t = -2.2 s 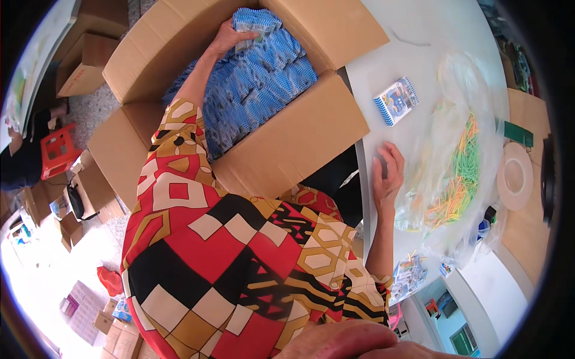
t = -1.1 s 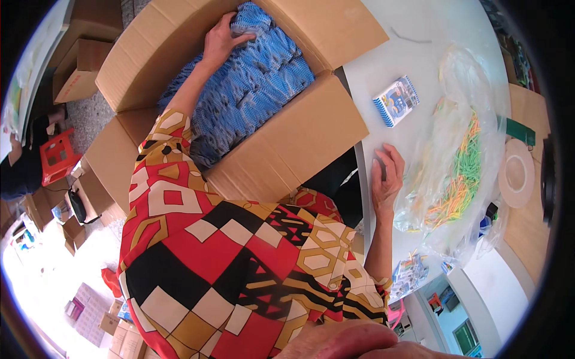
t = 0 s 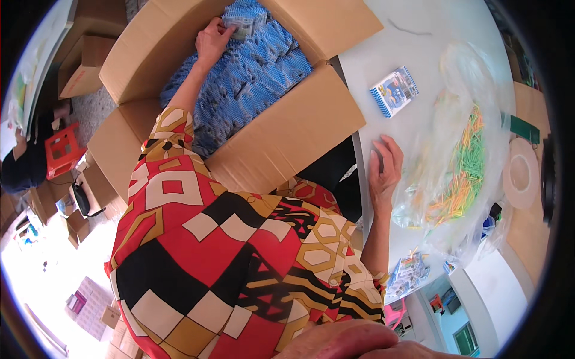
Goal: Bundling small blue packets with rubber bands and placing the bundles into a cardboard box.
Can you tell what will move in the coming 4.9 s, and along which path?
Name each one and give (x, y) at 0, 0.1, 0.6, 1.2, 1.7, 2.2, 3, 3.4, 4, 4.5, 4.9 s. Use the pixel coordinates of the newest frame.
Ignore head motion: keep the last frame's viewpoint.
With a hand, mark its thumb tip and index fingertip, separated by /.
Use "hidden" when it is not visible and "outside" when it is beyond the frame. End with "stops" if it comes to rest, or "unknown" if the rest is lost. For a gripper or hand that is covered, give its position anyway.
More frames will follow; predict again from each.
bundle of blue packets: hidden hidden hidden (416, 257) (416, 257) (415, 259) (412, 247) (413, 250) (413, 247) (426, 245) (421, 248)
left hand: (237, 29)/(223, 25) (238, 28)/(228, 26) (261, 29)/(250, 28) (396, 114)/(403, 107) (414, 234)/(419, 220) (411, 244)/(422, 227) (410, 238)/(420, 224) (409, 239)/(419, 225) (411, 239)/(415, 223) (421, 238)/(415, 234) (414, 245)/(417, 239)
right hand: (376, 155)/(377, 144) (374, 157)/(375, 146) (383, 158)/(387, 149) (409, 268)/(416, 269) (398, 271)/(398, 270) (409, 273)/(413, 277) (418, 252)/(416, 250) (414, 254)/(411, 252) (411, 244)/(411, 245) (403, 233)/(414, 237) (406, 243)/(414, 243)

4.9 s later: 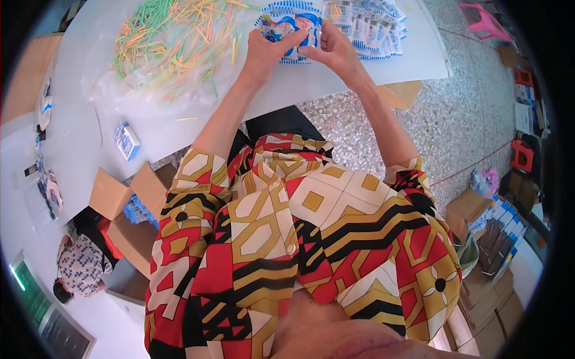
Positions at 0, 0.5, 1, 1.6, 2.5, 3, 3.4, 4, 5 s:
bundle of blue packets: (289, 31) (284, 54) (269, 67) (271, 70) (153, 157) (125, 222) (143, 219) (148, 202) (149, 204)
left hand: (300, 34)/(296, 25) (293, 70)/(265, 39) (250, 73)/(241, 47) (243, 57)/(267, 41) (184, 141)/(146, 118) (147, 205)/(130, 201) (148, 219)/(144, 216) (155, 208)/(149, 204) (153, 208)/(155, 203)
right hand: (307, 44)/(313, 23) (293, 79)/(296, 48) (275, 86)/(277, 50) (270, 87)/(266, 55) (187, 125)/(167, 111) (141, 216)/(124, 210) (137, 179)/(122, 179) (176, 150)/(170, 148) (195, 148)/(189, 147)

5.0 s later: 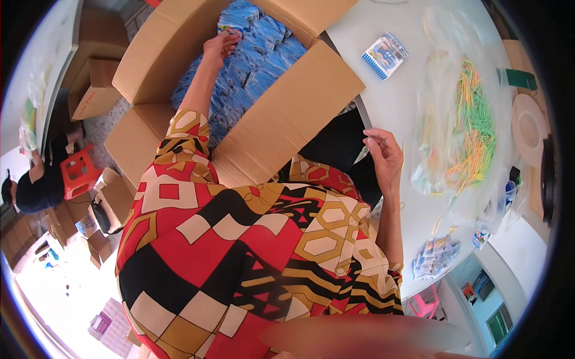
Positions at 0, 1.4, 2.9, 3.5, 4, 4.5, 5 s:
bundle of blue packets: hidden (414, 228) (413, 224) (425, 200) (414, 196) (412, 197) (416, 206)
left hand: (227, 34)/(233, 38) (418, 110)/(413, 111) (424, 226)/(419, 220) (431, 217)/(432, 211) (414, 214)/(427, 198) (442, 190)/(437, 194) (450, 199)/(444, 208)
right hand: (369, 142)/(368, 133) (426, 257)/(426, 256) (412, 236)/(413, 236) (422, 226)/(435, 232) (406, 208)/(420, 204) stops

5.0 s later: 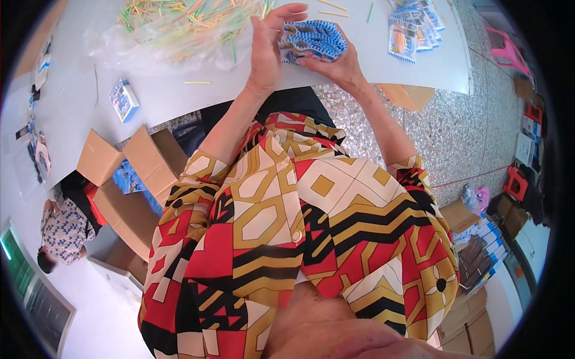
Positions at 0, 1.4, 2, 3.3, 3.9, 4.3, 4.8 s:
bundle of blue packets: (312, 42) (315, 49) (302, 42) (138, 195) (150, 178) (151, 181) hidden
left hand: (258, 13)/(305, 4) (321, 72)/(303, 34) (297, 68)/(278, 28) (137, 202)/(127, 202) (149, 184)/(135, 179) (151, 188)/(135, 182) (139, 169)/(125, 166)
right hand: (299, 67)/(309, 29) (304, 79)/(312, 41) (293, 67)/(292, 46) (170, 102)/(149, 96) (217, 80)/(209, 75) (235, 77)/(224, 73) outside

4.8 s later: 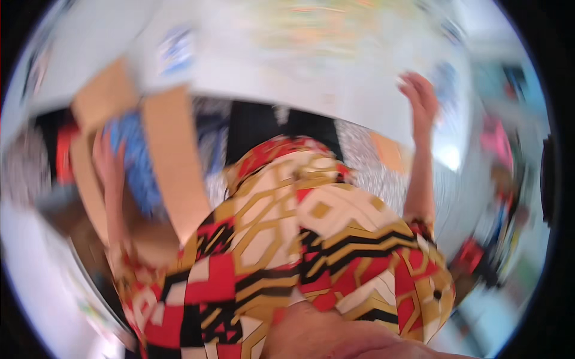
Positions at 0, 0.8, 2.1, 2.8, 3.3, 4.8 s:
bundle of blue packets: hidden (437, 88) (391, 90) (361, 91) (365, 92) (132, 191)
left hand: (121, 139)/(108, 126) (409, 105)/(413, 90) (400, 90)/(394, 82) (359, 93)/(361, 71) (365, 71)/(372, 57) (144, 202)/(131, 188)
right hand: (414, 84)/(414, 72) (447, 93)/(450, 86) (390, 116)/(409, 98) (351, 107)/(356, 78) (343, 108)/(351, 79) (199, 163)/(182, 141)

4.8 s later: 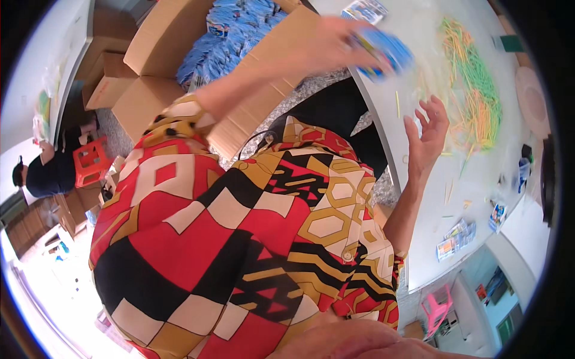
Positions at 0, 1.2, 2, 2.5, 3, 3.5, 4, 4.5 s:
bundle of blue packets: (381, 52) (209, 28) (214, 25) (232, 20) hidden hidden hidden hidden
small bunch of blue-edged packets: (456, 239) (456, 239) (456, 239) (456, 239) (456, 239) (457, 237) (454, 236) (446, 227)
left hand: (372, 65)/(377, 48) (209, 28)/(194, 27) (223, 28)/(200, 27) (233, 27)/(216, 21) (232, 17)/(218, 21) (340, 10)/(335, 0) (453, 151)/(458, 145) (447, 206)/(453, 205)
right hand: (408, 117)/(429, 103) (402, 125)/(402, 118) (415, 147)/(415, 139) (428, 157)/(428, 152) (470, 239)/(475, 242) (459, 244)/(463, 248) (468, 235)/(471, 239) (461, 224)/(467, 227)

